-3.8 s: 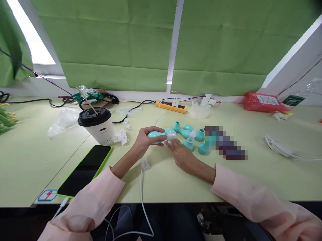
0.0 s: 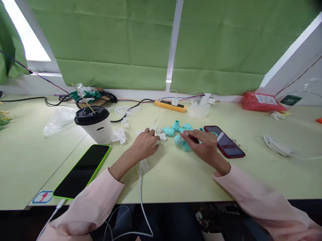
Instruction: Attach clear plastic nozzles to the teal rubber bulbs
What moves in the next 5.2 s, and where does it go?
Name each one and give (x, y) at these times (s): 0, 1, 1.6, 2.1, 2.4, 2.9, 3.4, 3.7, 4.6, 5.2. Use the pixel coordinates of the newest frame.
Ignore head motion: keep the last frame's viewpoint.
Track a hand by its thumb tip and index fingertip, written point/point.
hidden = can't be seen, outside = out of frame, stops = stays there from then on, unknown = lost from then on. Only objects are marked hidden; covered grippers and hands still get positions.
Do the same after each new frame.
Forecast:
clear plastic nozzle: hidden hidden (162, 138) (162, 139) (164, 142) (164, 144) (164, 144) (164, 145) (165, 146) (165, 147)
left hand: (158, 145)/(160, 141) (151, 143)/(152, 139) (160, 137)/(163, 134) (164, 137)/(163, 133) (167, 143)/(167, 135) (167, 143)/(167, 136) (166, 143)/(166, 135) (168, 144)/(166, 137) (169, 143)/(165, 138) (167, 146)/(165, 138)
right hand: (184, 135)/(183, 135) (181, 128)/(184, 120) (167, 148)/(167, 144) (168, 144)/(168, 143) (170, 144)/(168, 142) (171, 146)/(166, 143) (171, 147)/(166, 141) (175, 148)/(166, 143) (173, 148)/(167, 144) (171, 151)/(165, 147)

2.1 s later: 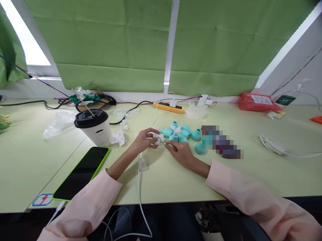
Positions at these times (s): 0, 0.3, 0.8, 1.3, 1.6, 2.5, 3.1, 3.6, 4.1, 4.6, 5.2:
clear plastic nozzle: (160, 140) (162, 143) (163, 145) (163, 145) (163, 146) (163, 147) (163, 148) (165, 149) (166, 148) (167, 145) (158, 137)
left hand: (162, 139)/(161, 134) (165, 144)/(165, 137) (165, 144)/(165, 137) (164, 144)/(164, 137) (166, 146)/(164, 138) (167, 145)/(164, 139) (165, 147)/(164, 140) (168, 145)/(165, 139) (168, 144)/(167, 136) (167, 141)/(169, 136) (157, 132)/(154, 129)
right hand: (167, 145)/(166, 144) (168, 145)/(166, 143) (169, 147)/(165, 144) (170, 148)/(165, 143) (173, 149)/(165, 144) (171, 149)/(166, 146) (169, 152)/(163, 148) (166, 151)/(163, 144) (167, 153)/(163, 143) (168, 151)/(166, 143) (170, 147)/(169, 138)

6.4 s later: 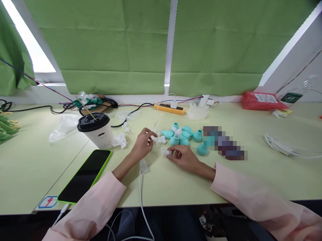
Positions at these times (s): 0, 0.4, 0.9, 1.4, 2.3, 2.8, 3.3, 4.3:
teal rubber bulb: (203, 149) (203, 149) (202, 149) (202, 150) (180, 146) (175, 154) (173, 157) (177, 166)
clear plastic nozzle: (165, 152) (168, 153) (164, 146) (162, 142) (158, 143) (161, 152) (161, 154) (167, 162)
left hand: (152, 140)/(159, 138) (167, 154)/(169, 151) (164, 149)/(168, 144) (164, 146)/(165, 140) (162, 136)/(159, 149) (165, 144)/(155, 153) (162, 146)/(156, 156) (169, 154)/(160, 164)
right hand: (168, 156)/(167, 152) (171, 158)/(169, 153) (180, 144)/(188, 143) (197, 147)/(203, 143) (178, 150)/(173, 143) (174, 160)/(169, 151) (169, 160)/(167, 153) (172, 169)/(168, 166)

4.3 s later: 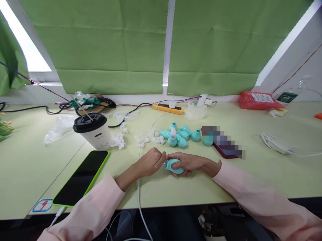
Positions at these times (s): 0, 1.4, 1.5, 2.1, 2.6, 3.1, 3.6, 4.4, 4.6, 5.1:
teal rubber bulb: (176, 166) (177, 152) (177, 153) (180, 155) (178, 157) (178, 156) (180, 152) (178, 157) stops
clear plastic nozzle: (165, 163) (166, 148) (166, 148) (169, 149) (170, 152) (168, 151) (168, 146) (166, 152) stops
clear plastic nozzle: (142, 170) (142, 170) (143, 169) (156, 150) stops
left hand: (167, 154)/(158, 164) (148, 167)/(149, 160) (143, 174)/(149, 163) (158, 146)/(157, 146) (153, 141)/(153, 140) (154, 143)/(157, 141) (162, 142)/(163, 139) (162, 151)/(162, 151) stops
right hand: (171, 169)/(166, 166) (171, 150)/(171, 150) (172, 151)/(173, 149) (175, 154)/(174, 149) (172, 158)/(172, 152) (170, 156)/(171, 151) (171, 152)/(169, 147) (172, 157)/(169, 149) (173, 158)/(168, 150) (172, 160)/(167, 151)

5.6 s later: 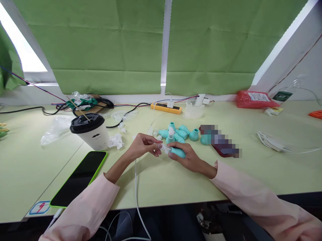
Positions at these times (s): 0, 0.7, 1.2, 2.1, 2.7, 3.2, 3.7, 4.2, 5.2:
teal rubber bulb: (178, 153) (191, 142) stops
clear plastic nozzle: (166, 149) (188, 134) (195, 134) stops
clear plastic nozzle: (156, 150) (156, 150) (156, 150) (156, 150) (164, 149) stops
left hand: (162, 147)/(163, 146) (149, 140)/(154, 135) (144, 139)/(150, 137) (152, 144)/(151, 145) (156, 145)/(158, 147) (161, 149)/(162, 147) (163, 149)/(167, 147) (162, 146)/(166, 145) (163, 153)/(167, 144)
right hand: (170, 155)/(166, 148) (190, 141)/(189, 137) (194, 139)/(192, 134) (159, 169)/(151, 155) (166, 153)/(163, 146) (166, 151)/(164, 146) (165, 151)/(164, 146) (167, 151)/(165, 146) (168, 146)/(166, 146)

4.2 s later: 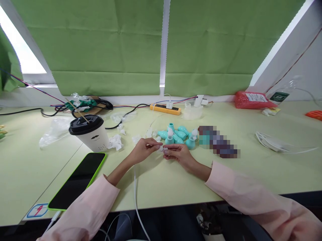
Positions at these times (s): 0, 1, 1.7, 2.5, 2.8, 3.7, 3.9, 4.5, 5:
teal rubber bulb: (204, 140) (204, 140) (204, 140) (204, 140) (204, 140) (204, 140) (204, 140) (210, 138) (188, 153)
clear plastic nozzle: (163, 149) (163, 150) (162, 151) (162, 150) (162, 149) (159, 146) (157, 142) stops
left hand: (161, 146)/(164, 145) (161, 154)/(166, 145) (160, 145)/(164, 143) (160, 147)/(165, 150) (160, 150)/(166, 147) (160, 146)/(162, 143) (159, 145)/(160, 139) (161, 147)/(162, 141) (158, 141)/(160, 136)
right hand: (165, 151)/(163, 146) (167, 147)/(165, 147) (165, 153)/(164, 146) (164, 156)/(163, 148) (165, 154)/(163, 147) (187, 145)/(184, 137) (213, 119)/(213, 111) (211, 139)/(214, 136) (197, 152)/(189, 146)

